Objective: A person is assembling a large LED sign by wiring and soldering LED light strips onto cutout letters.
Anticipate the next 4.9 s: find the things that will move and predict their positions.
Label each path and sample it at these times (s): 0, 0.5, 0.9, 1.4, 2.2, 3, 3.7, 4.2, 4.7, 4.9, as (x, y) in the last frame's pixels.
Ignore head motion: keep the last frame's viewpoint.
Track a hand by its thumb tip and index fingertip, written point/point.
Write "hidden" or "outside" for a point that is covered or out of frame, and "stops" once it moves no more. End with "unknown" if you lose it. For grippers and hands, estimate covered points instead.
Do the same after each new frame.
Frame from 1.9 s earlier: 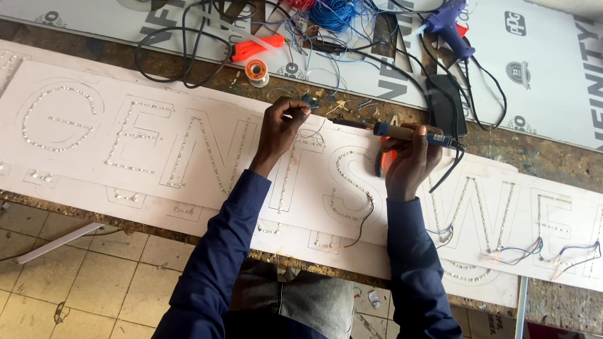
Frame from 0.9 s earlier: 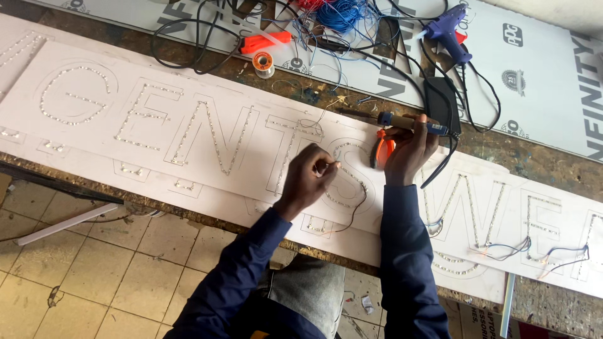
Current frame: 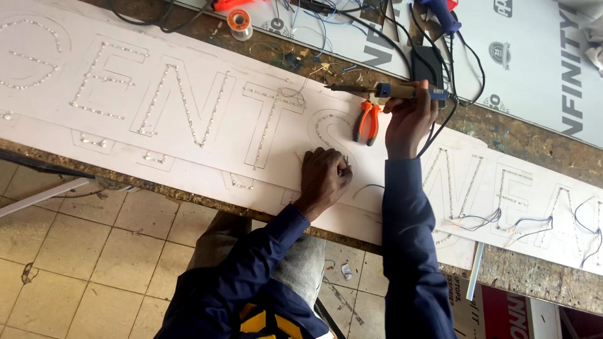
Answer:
blue-handled soldering iron: (392, 91) (414, 107) (412, 111) (408, 122) (413, 128) (421, 134) (402, 128) (404, 132) (401, 135) (400, 134)
red and blue wire pair: (346, 164) (339, 201) (346, 162) (346, 162) (341, 204) (338, 208) (350, 210) stops
right hand: (423, 85)/(414, 88) (449, 94)/(434, 96) (446, 93)/(431, 99) (436, 101)/(423, 108) (442, 111)/(434, 116) (458, 121)/(444, 122) (432, 113)/(422, 118) (435, 115)/(423, 120) (428, 117)/(416, 122) (427, 117)/(416, 122)

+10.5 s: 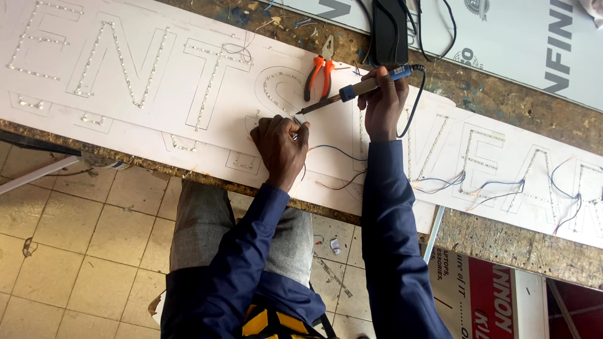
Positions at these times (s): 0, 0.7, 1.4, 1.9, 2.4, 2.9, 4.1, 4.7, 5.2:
blue-handled soldering iron: (354, 90) (355, 89) (360, 88) (361, 87) (365, 90) (370, 88) (359, 95) (343, 104) (345, 104)
red and blue wire pair: (305, 167) (305, 166) (298, 130) (298, 126) (298, 128) (292, 147) (288, 151) stops
left hand: (304, 126)/(299, 133) (305, 126)/(300, 132) (302, 140)/(303, 135) (301, 140)/(305, 128) (299, 146)/(306, 129) (294, 134)/(298, 123) (232, 108)/(232, 71) (220, 85)/(217, 55) (246, 82)/(251, 67)
right hand: (383, 68)/(373, 74) (383, 67)/(372, 74) (392, 66)/(380, 73) (391, 66)/(379, 72) (398, 67)/(387, 72) (405, 68)/(391, 74) (395, 81)/(382, 86) (379, 88)/(364, 93) (381, 91)/(367, 93)

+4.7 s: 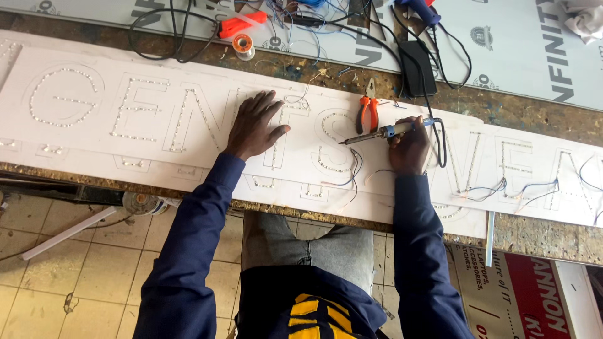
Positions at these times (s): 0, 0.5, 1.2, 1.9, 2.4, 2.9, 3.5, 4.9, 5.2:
blue-handled soldering iron: (390, 131) (391, 131) (394, 132) (408, 131) (409, 124) (409, 126) (410, 128) (400, 129) (388, 124)
orange-handled pliers: (367, 107) (367, 107) (367, 107) (367, 107) (368, 108) (353, 100) (267, 80) (270, 74) (273, 74)
thin piece of solder wire: (297, 101) (302, 96) (292, 70) (291, 73) (291, 73) (291, 73) (291, 73) hidden hidden
left hand: (290, 128)/(282, 104) (312, 123)/(310, 110) (311, 102)/(301, 81) (319, 113)/(316, 101) (385, 134)/(370, 107) (354, 117)/(350, 107) (269, 97)/(265, 82) (277, 92)/(269, 69) (279, 88)/(267, 64)
right hand: (421, 115)/(408, 120) (424, 117)/(410, 120) (426, 118)/(412, 120) (437, 121)/(422, 122) (439, 122)/(426, 121) (440, 124)/(427, 122) (440, 123)/(427, 123) (433, 123)/(421, 124) (422, 121)/(408, 120)

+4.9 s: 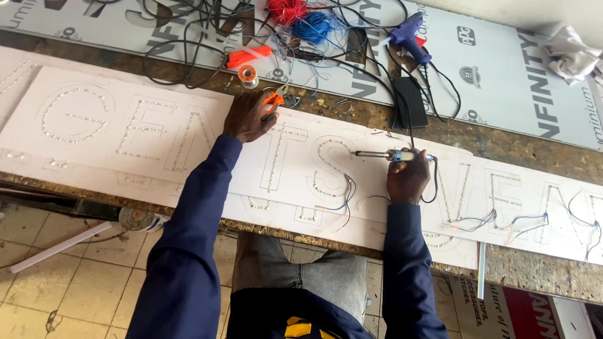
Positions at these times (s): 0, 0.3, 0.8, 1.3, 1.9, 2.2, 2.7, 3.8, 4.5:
blue-handled soldering iron: (394, 155) (382, 150) (380, 148) (404, 136) (394, 139) (394, 140) (397, 140) (399, 140) (402, 119)
orange-handled pliers: (272, 100) (275, 100) (293, 101) (317, 102) (301, 107) (291, 132) (298, 129) (284, 133) (284, 133)
thin piece of solder wire: hidden hidden hidden hidden hidden hidden hidden (323, 105) (339, 118)
long white GENTS WEAR sign board: (333, 168) (338, 169) (357, 173) (381, 179) (389, 180) stops
left hand: (278, 116)/(271, 95) (280, 113)/(270, 91) (298, 115)/(288, 93) (324, 115)/(311, 90) (306, 127)/(291, 105) (289, 149)/(286, 128) (308, 123)/(304, 116) (326, 109)/(324, 103) (331, 121)/(336, 116)
right hand: (425, 151)/(413, 152) (414, 149)/(401, 147) (410, 150)/(398, 145) (434, 140)/(422, 135) (424, 141)/(413, 136) (426, 143)/(416, 138) (427, 143)/(417, 139) (429, 142)/(418, 137) (415, 136)/(415, 130)

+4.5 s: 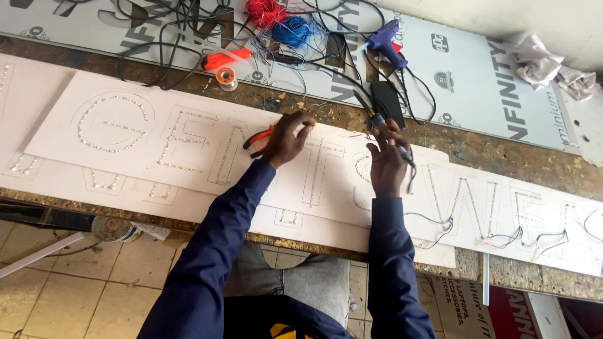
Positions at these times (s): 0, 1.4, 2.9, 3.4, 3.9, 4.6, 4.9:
blue-handled soldering iron: (379, 123) (373, 115) (351, 134) (370, 155) (359, 166) stops
orange-handled pliers: (264, 137) (280, 128) (267, 136) stops
thin piece of solder wire: (318, 122) (313, 121) (310, 165) (307, 175) (305, 183) stops
left hand: (310, 126)/(315, 121) (280, 117)/(285, 111) (301, 162)/(301, 163) (298, 172)/(295, 172) (301, 177)/(303, 177) (298, 186)/(301, 186) (298, 186)/(300, 187)
right hand: (391, 140)/(391, 134) (340, 129)/(342, 131) (344, 145)/(354, 125) (405, 148)/(390, 150) (389, 147)/(376, 153) stops

